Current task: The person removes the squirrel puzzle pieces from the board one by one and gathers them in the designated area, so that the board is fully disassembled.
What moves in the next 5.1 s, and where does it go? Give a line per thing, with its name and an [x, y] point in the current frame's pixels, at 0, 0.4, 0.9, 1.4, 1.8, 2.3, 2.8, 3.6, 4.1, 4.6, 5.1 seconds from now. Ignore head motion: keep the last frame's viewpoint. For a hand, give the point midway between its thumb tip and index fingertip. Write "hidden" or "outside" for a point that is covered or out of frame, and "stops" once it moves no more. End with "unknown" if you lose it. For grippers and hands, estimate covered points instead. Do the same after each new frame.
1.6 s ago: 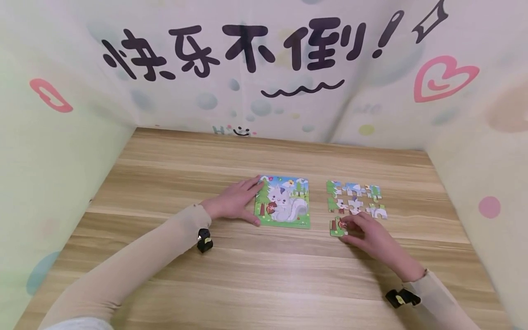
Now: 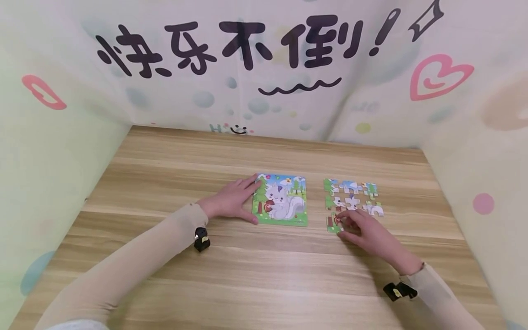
puzzle piece with white squirrel body: [280, 214] [280, 214] [280, 214] [279, 213] [279, 213] [279, 212] [279, 212] [279, 214] [301, 218] [349, 221] [358, 226]
right hand: [337, 226] [332, 215] [289, 213] [282, 215] [280, 215] [280, 214] [280, 215] [280, 217] [305, 220] [352, 225] [361, 230]

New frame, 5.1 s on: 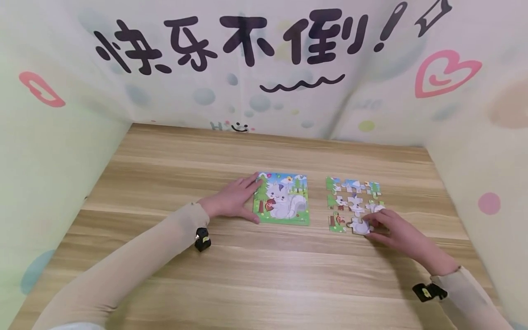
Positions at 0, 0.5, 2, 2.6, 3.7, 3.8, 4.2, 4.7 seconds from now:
green corner puzzle piece with tail: [299, 215] [299, 215] [299, 215] [298, 214] [296, 213] [296, 212] [298, 211] [317, 217]
right hand: [364, 229] [365, 228] [310, 212] [295, 213] [294, 212] [295, 212] [298, 212] [316, 218]

